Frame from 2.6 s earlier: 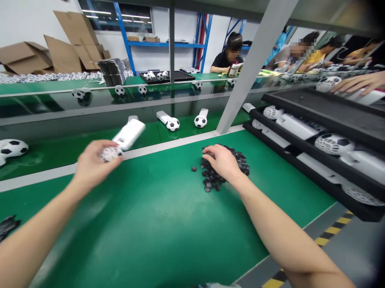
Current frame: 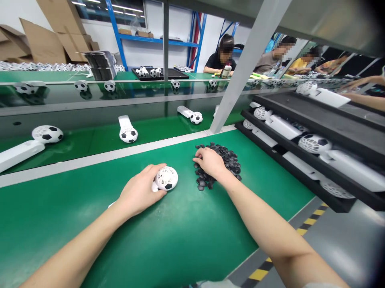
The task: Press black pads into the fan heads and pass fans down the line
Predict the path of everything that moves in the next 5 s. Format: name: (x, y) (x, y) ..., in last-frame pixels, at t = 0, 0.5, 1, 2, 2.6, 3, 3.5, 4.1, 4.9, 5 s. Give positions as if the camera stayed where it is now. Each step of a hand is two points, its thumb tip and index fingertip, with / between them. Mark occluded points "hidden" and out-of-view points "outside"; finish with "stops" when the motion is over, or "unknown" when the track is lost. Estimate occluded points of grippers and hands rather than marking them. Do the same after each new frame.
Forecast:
white handheld soccer-ball fan: (153, 186) (145, 180) (145, 177) (144, 177) (154, 176) (158, 174) (164, 175) (164, 175) (165, 178) (166, 178)
small black pad: (169, 186) (158, 188) (153, 188) (154, 189) hidden hidden hidden hidden hidden hidden
small black pad: hidden (197, 167) (179, 181) (167, 187) (165, 195) (163, 195) (157, 196) hidden hidden hidden
small black pad: hidden hidden hidden hidden (194, 167) (187, 167) (176, 178) (170, 196) stops
left hand: (163, 189)/(166, 166) (147, 184)/(167, 167) (145, 182)/(165, 168) (169, 188)/(166, 170) (169, 198)/(173, 173) (172, 200)/(173, 175) (167, 202)/(177, 178) (170, 203)/(176, 181) (174, 211)/(176, 180) (172, 211)/(175, 179)
right hand: (195, 158)/(197, 158) (197, 167)/(198, 170) (182, 181)/(175, 181) (168, 187)/(171, 181) (194, 170)/(195, 168) (188, 170)/(183, 169) (180, 178)/(178, 181) (174, 194)/(178, 196) (203, 167)/(202, 165) unknown

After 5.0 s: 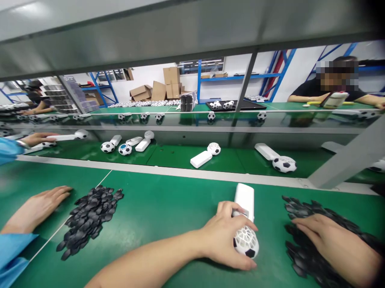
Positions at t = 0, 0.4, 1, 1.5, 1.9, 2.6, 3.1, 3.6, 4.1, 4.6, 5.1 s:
white handheld soccer-ball fan: (245, 222) (249, 222) (255, 223) (265, 225) (271, 228) (269, 225) (269, 223) (268, 222) (239, 155) stops
white handheld soccer-ball fan: (145, 142) (145, 142) (145, 142) (145, 142) (145, 142) (145, 142) (145, 142) (145, 142) (192, 141) (200, 143) (220, 220)
small black pad: (250, 253) (246, 252) (242, 249) (235, 237) (235, 239) (231, 234) (232, 237) (231, 236) hidden hidden hidden
small black pad: hidden (297, 236) (273, 218) (253, 241) (254, 244) (248, 238) (249, 239) (248, 236) hidden hidden hidden
left hand: (253, 273)/(259, 231) (252, 273)/(262, 235) (251, 266)/(254, 222) (241, 248)/(254, 221) (253, 252)/(256, 225) (246, 243)/(253, 223) (246, 242)/(251, 224) (243, 240)/(250, 223) (205, 142)/(202, 138) (197, 154)/(194, 146) (214, 238)/(217, 207)

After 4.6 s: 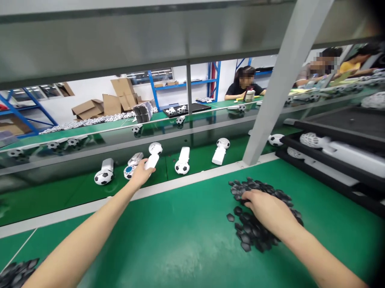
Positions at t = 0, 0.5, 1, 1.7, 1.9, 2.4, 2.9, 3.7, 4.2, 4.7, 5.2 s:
white handheld soccer-ball fan: (153, 157) (180, 238) (184, 235) (183, 238) (183, 238) (185, 237) (179, 238) (180, 230) (184, 230) (186, 226) (194, 225)
small black pad: hidden (225, 210) (216, 218) (206, 238) (204, 243) (201, 237) (194, 242) (189, 245) (188, 247) hidden hidden
small black pad: hidden hidden (219, 230) hidden hidden hidden (217, 226) (205, 249) (202, 250) (202, 250) (194, 255)
small black pad: hidden hidden hidden hidden hidden hidden hidden hidden (232, 219) (234, 219) (214, 234)
left hand: (154, 168)/(150, 161) (173, 261)/(175, 223) (205, 236)/(192, 205) (202, 239)/(193, 205) (201, 238)/(194, 204) (203, 238)/(196, 209) (189, 237)/(198, 212) (212, 262)/(200, 215) (211, 260)/(204, 221) (210, 254)/(200, 220) (203, 263)/(207, 228)
right hand: (250, 202)/(245, 204) (229, 213)/(222, 211) (218, 219)/(215, 221) (212, 240)/(205, 240) (209, 242)/(207, 246) (203, 239)/(209, 227) (220, 231)/(219, 226) (208, 248)/(209, 247) (228, 204)/(232, 204) (235, 218)/(237, 216) (219, 229)/(214, 231)

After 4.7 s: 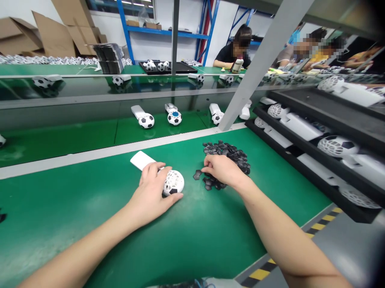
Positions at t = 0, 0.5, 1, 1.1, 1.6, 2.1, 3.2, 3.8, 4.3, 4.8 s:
white handheld soccer-ball fan: (159, 173) (168, 172) (168, 172) (167, 172) (169, 171) (169, 166) (178, 173) stops
small black pad: (173, 191) (166, 195) (165, 194) (165, 194) (165, 194) hidden hidden hidden hidden hidden
small black pad: (203, 170) (185, 178) (180, 189) (178, 190) (178, 190) (160, 183) (156, 187) stops
small black pad: hidden hidden hidden hidden hidden (201, 169) (175, 186) (173, 187) stops
left hand: (180, 193)/(173, 171) (173, 200)/(180, 176) (179, 201)/(179, 176) (182, 199)/(179, 175) (180, 195)/(181, 178) (165, 189)/(169, 166) (167, 193)/(175, 174) (174, 191)/(175, 174) (169, 191)/(175, 175) (170, 189)/(175, 174)
right hand: (204, 169)/(205, 168) (190, 175)/(185, 177) (182, 191)/(183, 190) (180, 192)/(183, 190) (180, 185)/(187, 180) (199, 172)/(201, 169) (179, 188)/(174, 191) (175, 185)/(174, 190) (171, 186)/(179, 187) (171, 187)/(178, 185)

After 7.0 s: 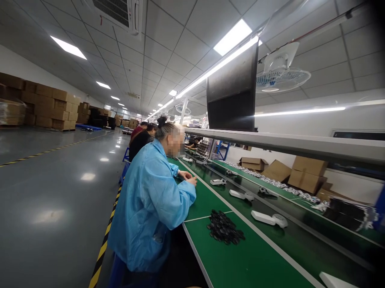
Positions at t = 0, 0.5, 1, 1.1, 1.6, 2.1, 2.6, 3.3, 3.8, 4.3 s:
white handheld soccer-ball fan: (269, 219) (269, 219) (269, 219) (269, 219) (282, 231) outside outside outside outside outside

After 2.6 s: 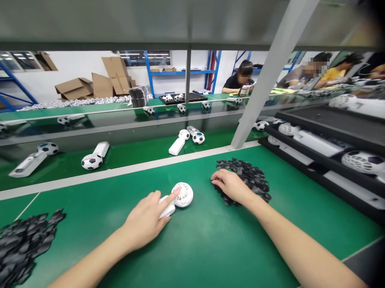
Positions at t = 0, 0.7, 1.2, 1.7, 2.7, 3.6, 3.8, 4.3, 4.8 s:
white handheld soccer-ball fan: (174, 201) (179, 200) (177, 204) (180, 213) (170, 203) (171, 197) stops
small black pad: (213, 181) (192, 206) (189, 206) (192, 216) (184, 205) (182, 210) stops
small black pad: hidden hidden hidden (228, 171) (194, 204) (194, 209) stops
left hand: (165, 216)/(178, 192) (200, 213)/(189, 189) (199, 208)/(189, 195) (197, 222)/(191, 200) (195, 211)/(189, 187) (198, 212)/(195, 196) (197, 213)/(195, 196) (196, 212)/(192, 195) (197, 211)/(193, 194)
right hand: (214, 180)/(213, 183) (193, 209)/(195, 208) (191, 210)/(190, 187) (230, 172)/(230, 172) (196, 206)/(195, 206) (196, 212)/(194, 193) (194, 213)/(194, 193) (190, 211)/(190, 190) (190, 207)/(190, 190)

